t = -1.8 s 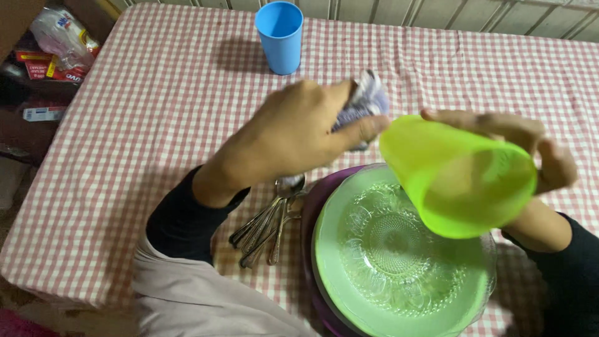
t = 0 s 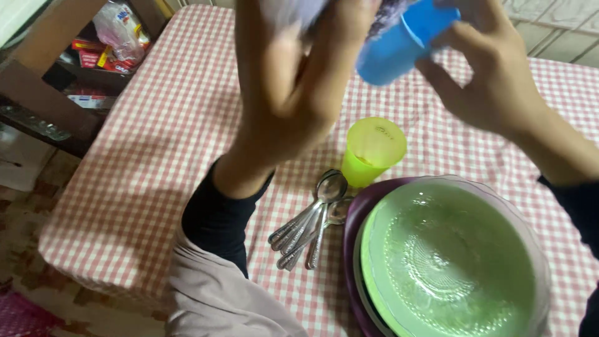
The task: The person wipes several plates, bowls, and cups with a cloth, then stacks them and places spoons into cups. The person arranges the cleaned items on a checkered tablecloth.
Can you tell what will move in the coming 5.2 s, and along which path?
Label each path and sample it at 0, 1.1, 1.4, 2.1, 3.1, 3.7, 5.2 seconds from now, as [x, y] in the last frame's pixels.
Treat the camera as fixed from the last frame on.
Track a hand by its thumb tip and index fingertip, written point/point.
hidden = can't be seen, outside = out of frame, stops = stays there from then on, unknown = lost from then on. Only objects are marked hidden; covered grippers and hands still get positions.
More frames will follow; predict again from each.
lime green plastic cup: [372, 153] [372, 153] [372, 153] [372, 153] [372, 153] hidden [310, 94]
blue plastic cup: [404, 42] [517, 138] [538, 167] [506, 177] [590, 174] [592, 182] [311, 139]
purple cloth: hidden [518, 152] [510, 169] [490, 210] [492, 153] [509, 145] [287, 146]
right hand: [419, 59]/[429, 49] [469, 193]/[564, 121] [505, 204]/[519, 196] [495, 207]/[525, 162] [501, 178]/[542, 209] outside [323, 168]/[342, 84]

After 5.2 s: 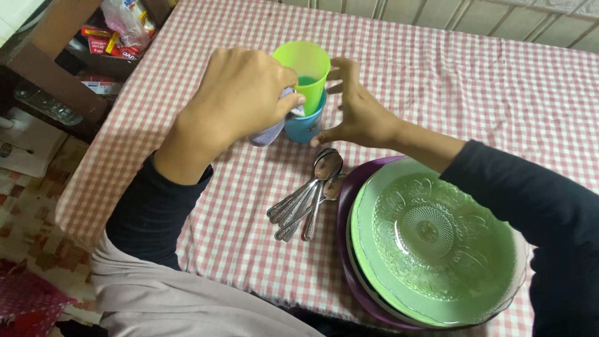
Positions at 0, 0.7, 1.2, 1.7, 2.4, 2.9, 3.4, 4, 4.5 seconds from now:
lime green plastic cup: [302, 75] [288, 89] stops
blue plastic cup: [305, 122] [292, 118] stops
purple cloth: [276, 122] [506, 126] [421, 110] hidden hidden [474, 127] [498, 184] [541, 285] [593, 259]
green patterned glass bowl: [435, 239] [435, 239] [435, 239] [435, 239] [435, 239] [435, 239] [435, 239] [445, 233] [468, 197]
purple squarish plate: [346, 225] [346, 225] [346, 225] [346, 225] [346, 225] [346, 225] [346, 225] [364, 192] [372, 151]
left hand: [302, 98]/[280, 92] [541, 126]/[505, 82] [422, 88]/[391, 86] [421, 95]/[395, 84] [411, 90]/[387, 80] [411, 93]/[387, 78] [419, 119]/[403, 104] [372, 226]/[344, 220] [381, 194]/[352, 178]
right hand: [311, 145]/[331, 64] [496, 81]/[475, 83] [426, 116]/[420, 99] unknown

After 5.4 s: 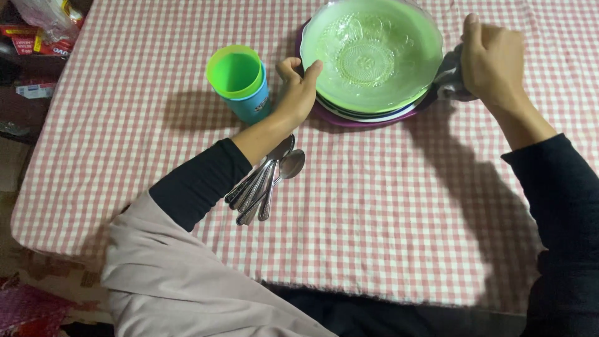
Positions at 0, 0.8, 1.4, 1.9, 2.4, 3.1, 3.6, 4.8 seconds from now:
purple cloth: [454, 75] outside [433, 219] [344, 224] [537, 232] [560, 199] [388, 128] [500, 44]
purple squarish plate: [360, 120] [373, 115] stops
left hand: [316, 60]/[300, 63] [312, 73]/[290, 67] [309, 74]/[290, 64] [306, 75]/[289, 66] [302, 71]/[288, 61] [306, 62]/[291, 58] [306, 47]/[291, 53] [336, 88]/[303, 62]
right hand: [474, 11]/[463, 52] [553, 192]/[572, 171] [428, 234]/[429, 208] [359, 228]/[349, 215] [501, 231]/[502, 209] [543, 213]/[550, 195] [404, 153]/[394, 138] [529, 34]/[513, 17]

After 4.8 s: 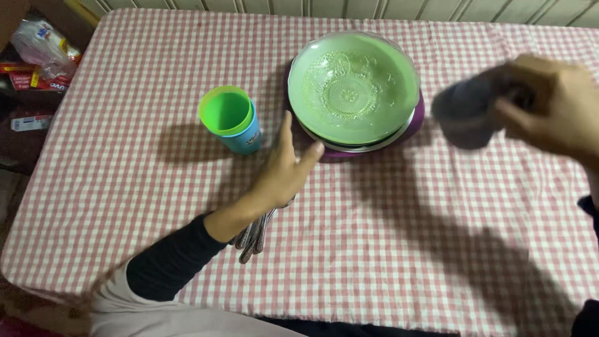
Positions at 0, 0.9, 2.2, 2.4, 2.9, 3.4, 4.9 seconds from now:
lime green plastic cup: [226, 110] [231, 82] [263, 55] stops
blue plastic cup: [241, 137] [249, 111] [268, 83] stops
purple cloth: [471, 110] [391, 261] stops
bunch of metal spoons: [256, 229] [256, 229] [263, 226] [261, 229] [244, 20] outside [241, 15]
left hand: [318, 145]/[288, 115] [246, 115]/[187, 46] [293, 206]/[280, 189] [292, 209]/[287, 181] outside [245, 31]/[252, 13] [249, 36]/[246, 21]
right hand: [498, 101]/[483, 84] [341, 248]/[320, 225] [323, 236]/[318, 226] [319, 236]/[306, 209] [295, 32]/[295, 36] outside/[320, 1] outside

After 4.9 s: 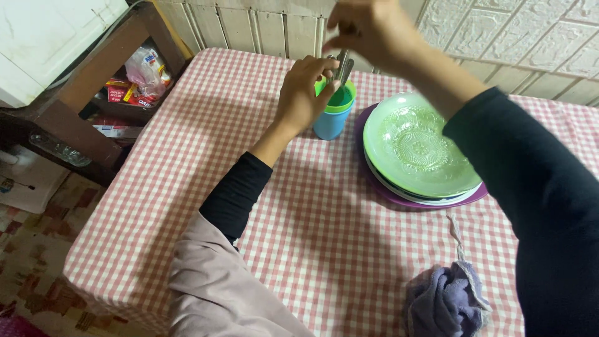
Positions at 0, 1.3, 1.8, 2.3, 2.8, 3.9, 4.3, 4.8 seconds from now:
lime green plastic cup: [339, 95] [339, 95] [339, 95] [339, 95] [339, 95] [358, 80] stops
blue plastic cup: [330, 122] [330, 122] [330, 122] [330, 122] [330, 122] [355, 105] stops
bunch of metal spoons: [341, 64] [386, 88] [386, 88] [386, 88] [386, 88] [361, 63] stops
green patterned glass bowl: [419, 147] [443, 148] [462, 149] [407, 262] [407, 274] stops
white plate with blue rim stripes: hidden hidden hidden [450, 152] [450, 152] [456, 154] [469, 164] [569, 145]
white plate with blue rim stripes: hidden hidden hidden hidden hidden hidden [438, 119] [437, 155]
left hand: [337, 80]/[337, 69] [401, 146]/[373, 139] [395, 162]/[370, 143] [345, 276]/[322, 246] [351, 268]/[326, 238] [364, 106]/[329, 56] [364, 124]/[328, 104] [390, 158]/[366, 149]
right hand: [326, 43]/[334, 27] [474, 149]/[484, 149] [496, 155]/[507, 146] [468, 279]/[457, 264] [471, 288]/[458, 280] [453, 205]/[439, 187] [462, 206]/[454, 201] [546, 181]/[540, 181]

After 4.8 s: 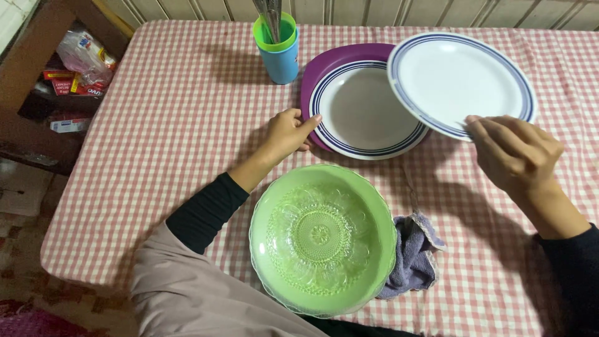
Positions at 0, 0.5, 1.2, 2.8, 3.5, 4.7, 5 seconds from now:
lime green plastic cup: [275, 32] [275, 32] [275, 32] hidden [492, 66] [498, 74] [497, 79]
blue plastic cup: [280, 62] [280, 62] [280, 62] hidden [463, 105] [468, 114] [467, 118]
bunch of metal spoons: [271, 17] [271, 17] [271, 17] hidden [507, 34] [501, 40] [499, 44]
white plate with blue rim stripes: [461, 86] [500, 106] [501, 112] [516, 134] stops
white plate with blue rim stripes: [367, 110] [354, 114] [351, 109] [248, 114] [254, 100] stops
purple squarish plate: [360, 96] [360, 96] [360, 96] [360, 96] [367, 112] [376, 109] [375, 111]
left hand: [320, 119]/[303, 111] [305, 120]/[310, 121] [304, 112]/[306, 109] [209, 125]/[186, 116] [311, 158]/[321, 112] [328, 163]/[345, 152] [318, 162]/[334, 149]
right hand: [469, 124]/[464, 125] [505, 132]/[496, 132] [468, 171]/[482, 143] unknown

